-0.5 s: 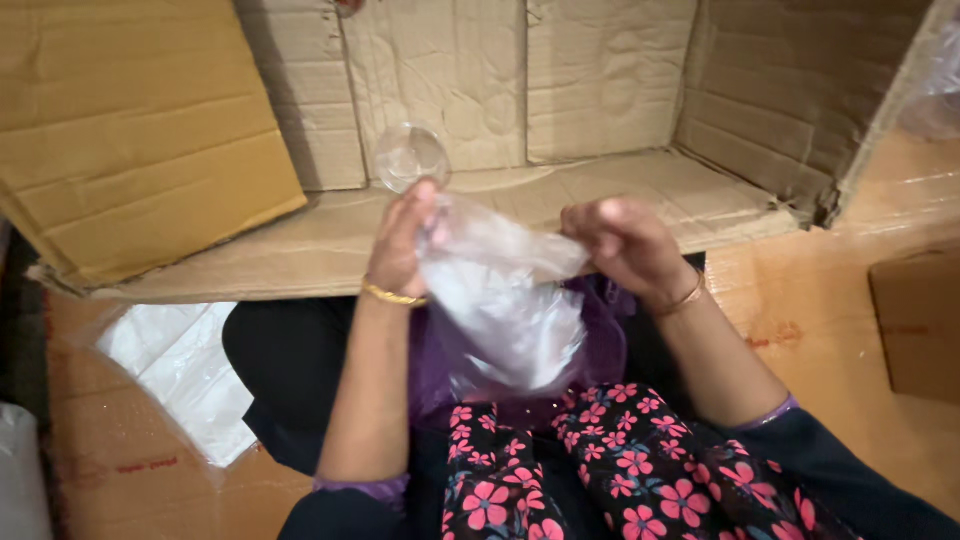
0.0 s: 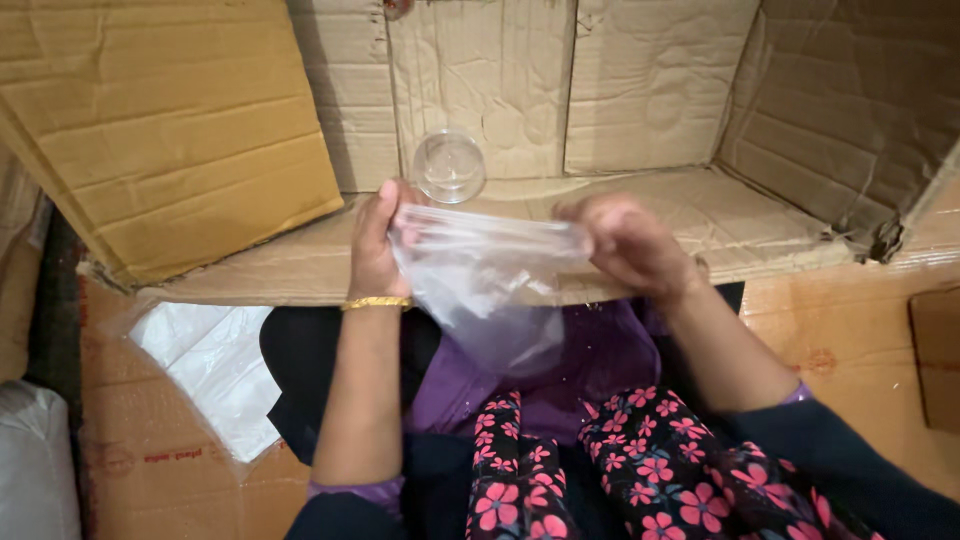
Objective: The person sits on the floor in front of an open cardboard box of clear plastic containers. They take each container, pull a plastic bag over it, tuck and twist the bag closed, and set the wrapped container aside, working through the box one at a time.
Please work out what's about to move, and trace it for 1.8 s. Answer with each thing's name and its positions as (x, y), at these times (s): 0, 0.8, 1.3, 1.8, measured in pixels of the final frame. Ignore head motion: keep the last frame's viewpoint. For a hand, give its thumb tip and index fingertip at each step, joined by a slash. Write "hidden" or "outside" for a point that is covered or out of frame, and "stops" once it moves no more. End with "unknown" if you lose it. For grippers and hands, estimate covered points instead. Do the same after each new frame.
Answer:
clear plastic bag: (485, 285) (479, 262) (464, 206) (490, 152)
left hand: (414, 184)/(422, 207) (427, 189)/(419, 208) (438, 162)/(444, 167) (455, 165)/(453, 155)
right hand: (580, 219)/(573, 246) (593, 142)/(575, 164) (479, 147)/(485, 140) (503, 143)/(488, 143)

